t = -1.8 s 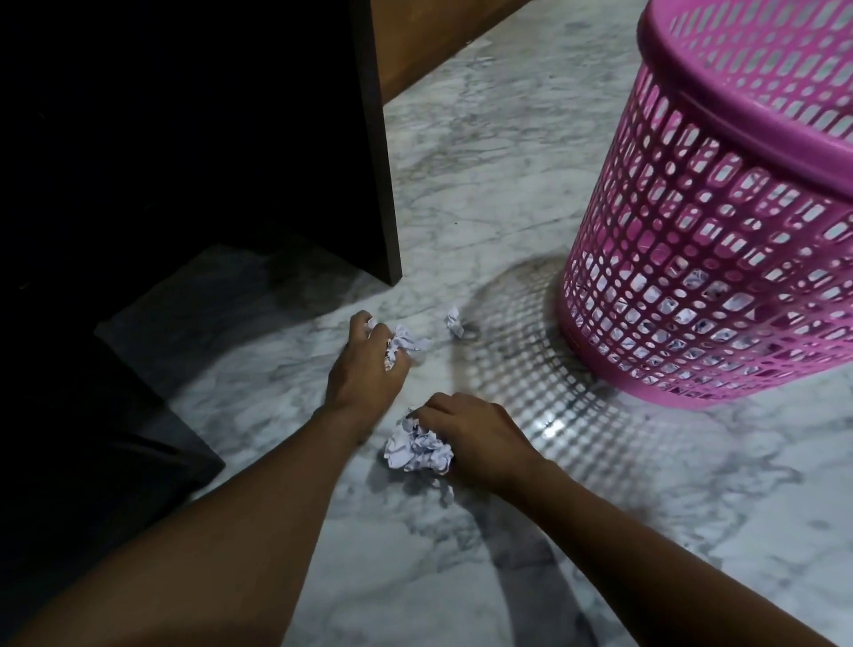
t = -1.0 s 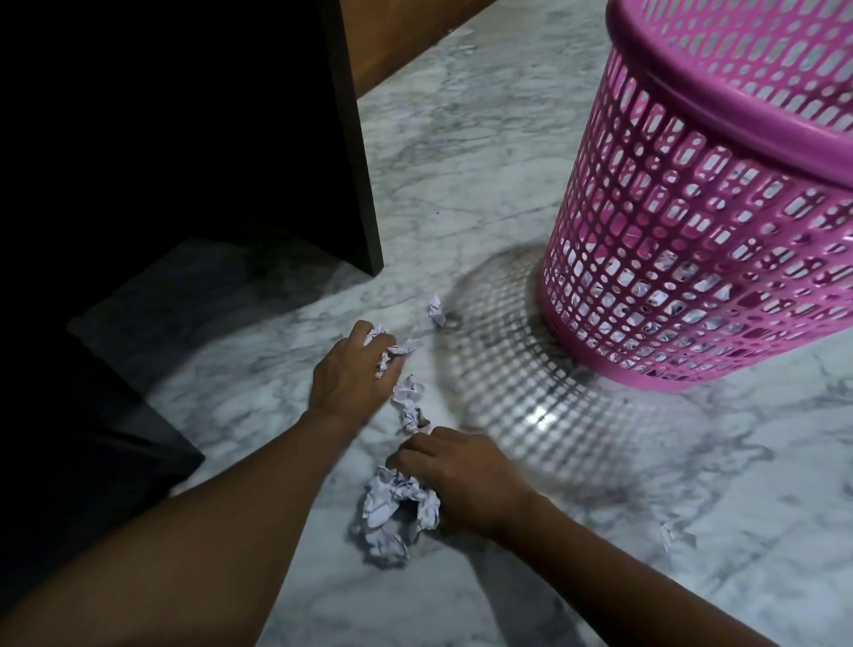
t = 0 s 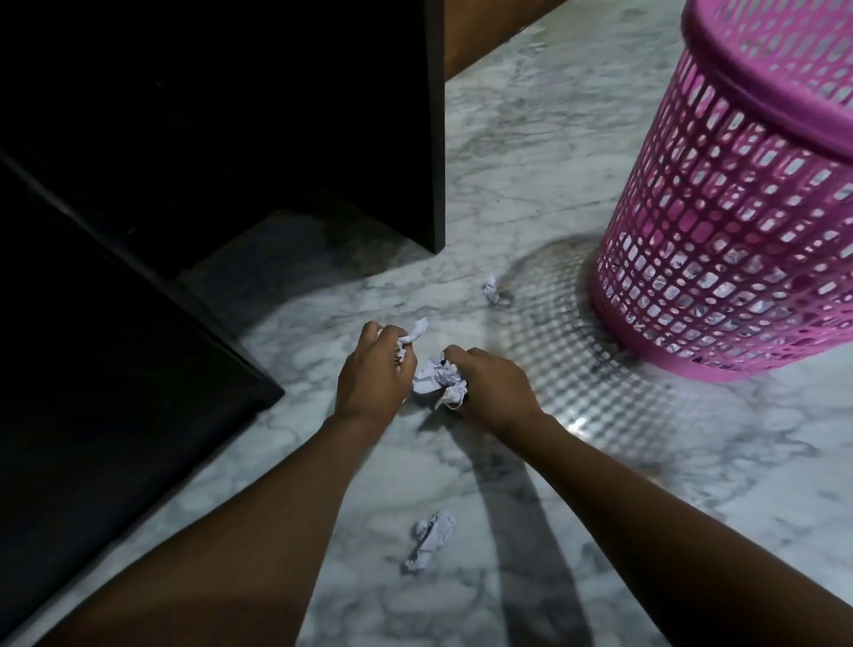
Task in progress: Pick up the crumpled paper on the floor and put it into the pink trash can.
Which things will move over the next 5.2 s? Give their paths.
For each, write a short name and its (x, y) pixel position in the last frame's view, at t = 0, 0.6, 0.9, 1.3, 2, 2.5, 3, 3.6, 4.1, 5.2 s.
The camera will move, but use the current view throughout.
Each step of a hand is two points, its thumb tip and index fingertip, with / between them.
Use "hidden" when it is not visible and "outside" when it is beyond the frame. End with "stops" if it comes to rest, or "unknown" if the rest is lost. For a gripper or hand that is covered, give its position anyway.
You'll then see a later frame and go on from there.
bunch of crumpled white paper: (408, 340) (431, 447) (436, 492) (433, 510) (394, 391) (395, 389) (421, 423) (408, 430) (374, 432) (418, 396)
bunch of crumpled white paper: (441, 380) (495, 328) (491, 333) (489, 327) (507, 270) (472, 289) (488, 297) (389, 374) (394, 360) (477, 311)
elongated crumpled paper: (431, 539) (431, 539) (431, 539) (449, 525) hidden hidden hidden hidden hidden hidden
small crumpled paper ball: hidden (375, 394) (375, 394) (375, 394) (397, 371) (397, 369) (398, 369) hidden hidden hidden
left hand: (403, 348)/(404, 341) (440, 452)/(435, 450) (478, 545)/(438, 496) (430, 539)/(434, 515) (398, 397)/(391, 389) (389, 396)/(385, 389) (436, 428)/(410, 418) (399, 441)/(394, 423) (379, 455)/(372, 443) (414, 407)/(416, 391)
right hand: (437, 396)/(444, 361) (487, 351)/(483, 313) (483, 355)/(489, 327) (484, 348)/(485, 319) (496, 283)/(504, 260) (471, 301)/(479, 284) (481, 313)/(488, 303) (393, 390)/(389, 363) (395, 373)/(394, 350) (461, 329)/(468, 321)

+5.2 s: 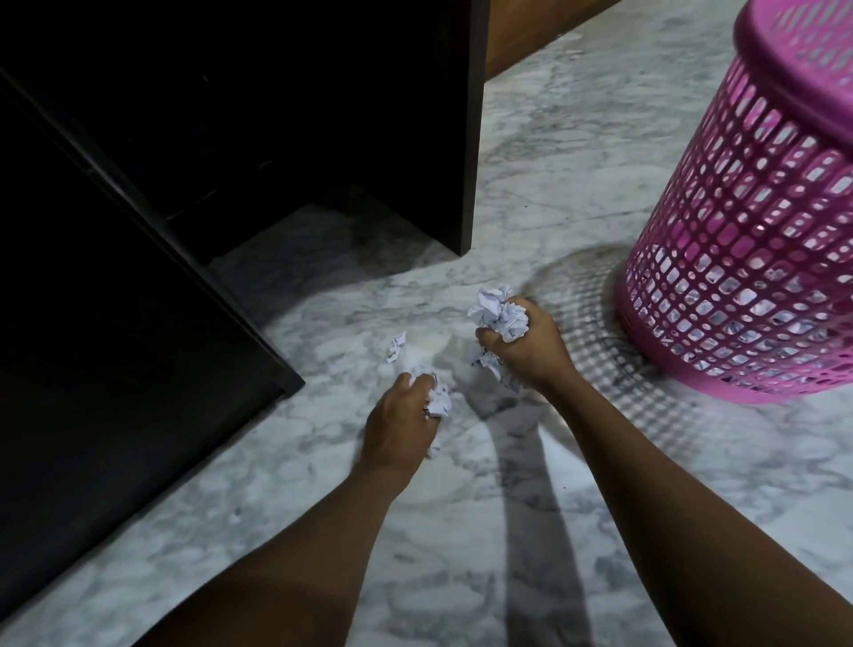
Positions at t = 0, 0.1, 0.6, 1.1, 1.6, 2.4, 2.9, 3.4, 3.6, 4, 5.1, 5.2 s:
bunch of crumpled white paper: (435, 396) (412, 367) (412, 345) (404, 334) (439, 322) (453, 245) outside (816, 217) stops
bunch of crumpled white paper: (500, 315) (500, 312) (455, 343) (477, 328) (470, 317) (541, 216) hidden hidden hidden hidden hidden hidden
pink perforated trash can: (753, 220) (753, 220) (753, 220) (753, 220) (753, 220) (753, 220) (753, 220) (753, 220) (753, 220) outside (832, 216) (837, 215)
left hand: (431, 406)/(434, 391) (417, 376)/(412, 367) (406, 353)/(409, 334) (398, 344)/(394, 346) (447, 333)/(437, 329) (466, 255)/(467, 252) outside outside (631, 104)/(612, 106) (436, 361)/(404, 349) (685, 84)/(677, 38) (672, 91)/(688, 45)
right hand: (482, 332)/(490, 324) (483, 328)/(489, 321) (455, 360)/(460, 348) (484, 344)/(494, 343) (460, 337)/(471, 326) (510, 250)/(523, 245) outside outside (746, 89)/(773, 88) (757, 116)/(755, 104) outside outside

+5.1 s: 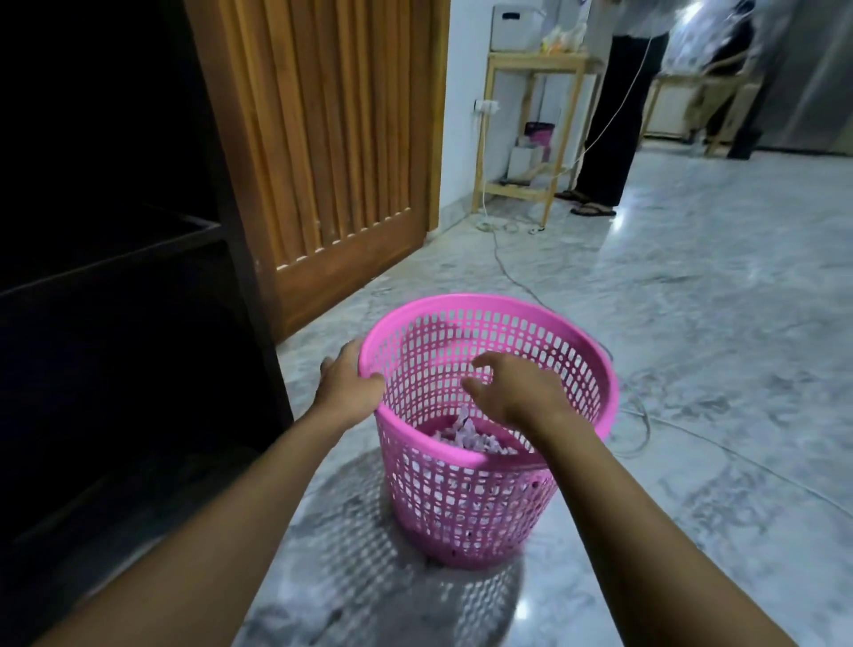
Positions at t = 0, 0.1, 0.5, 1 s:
bunch of crumpled white paper: (457, 438) (457, 438) (345, 511) (212, 581)
bunch of crumpled white paper: (485, 444) (485, 444) (371, 538) outside
pink perforated trash can: (482, 427) (480, 428) (392, 468) (272, 509)
left hand: (378, 375)/(374, 347) (369, 381)/(376, 354) (239, 429)/(257, 399) (23, 534)/(67, 494)
right hand: (461, 371)/(472, 357) (482, 378)/(501, 358) (473, 388)/(486, 371) (351, 378)/(347, 366)

